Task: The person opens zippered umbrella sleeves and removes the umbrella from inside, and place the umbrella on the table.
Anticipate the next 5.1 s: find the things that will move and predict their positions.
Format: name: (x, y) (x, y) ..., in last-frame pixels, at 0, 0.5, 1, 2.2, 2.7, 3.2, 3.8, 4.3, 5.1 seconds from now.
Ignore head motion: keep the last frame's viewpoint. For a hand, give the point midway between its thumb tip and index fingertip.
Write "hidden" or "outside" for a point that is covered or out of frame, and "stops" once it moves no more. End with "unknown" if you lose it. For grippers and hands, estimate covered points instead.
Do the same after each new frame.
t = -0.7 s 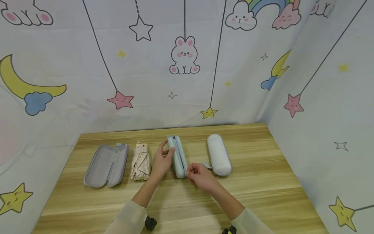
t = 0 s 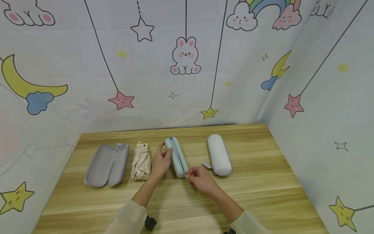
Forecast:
right hand: (184, 176) (183, 178) (183, 179) (182, 179) (183, 179) (183, 179) (180, 170) (180, 158) (187, 160)

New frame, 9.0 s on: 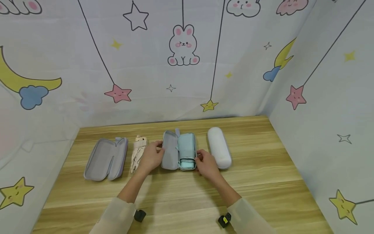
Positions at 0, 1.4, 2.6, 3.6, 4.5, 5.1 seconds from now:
left hand: (161, 144) (158, 153) (160, 144) stops
right hand: (192, 155) (194, 154) (190, 150) (184, 149) stops

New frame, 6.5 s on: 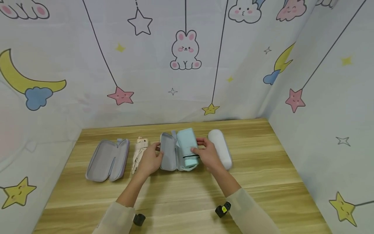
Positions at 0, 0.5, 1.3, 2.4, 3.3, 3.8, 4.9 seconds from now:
mint folded umbrella: (188, 147) (191, 145) (197, 145) (197, 145) (195, 148) stops
right hand: (189, 144) (193, 142) (199, 141) (199, 143) stops

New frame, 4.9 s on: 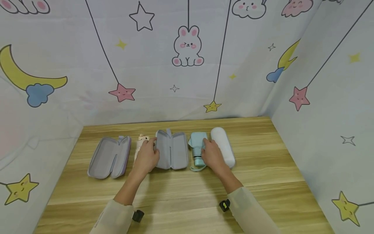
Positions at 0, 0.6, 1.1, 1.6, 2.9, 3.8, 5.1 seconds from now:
left hand: (154, 142) (156, 142) (158, 143) (157, 145) (163, 137) (162, 139) (200, 145)
right hand: (200, 143) (200, 144) (201, 145) (200, 144) (202, 134) (207, 139) (219, 139)

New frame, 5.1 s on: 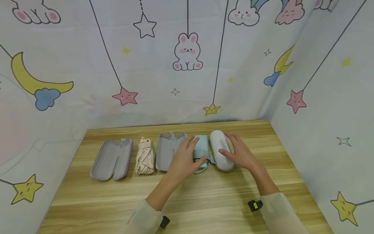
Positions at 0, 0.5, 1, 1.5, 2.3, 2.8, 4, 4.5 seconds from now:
left hand: (200, 146) (208, 148) (214, 150) (216, 154) (219, 157) (219, 156) (218, 153) (221, 151)
right hand: (218, 141) (222, 139) (223, 138) (223, 141) (222, 146) (223, 146) (226, 150) (227, 152)

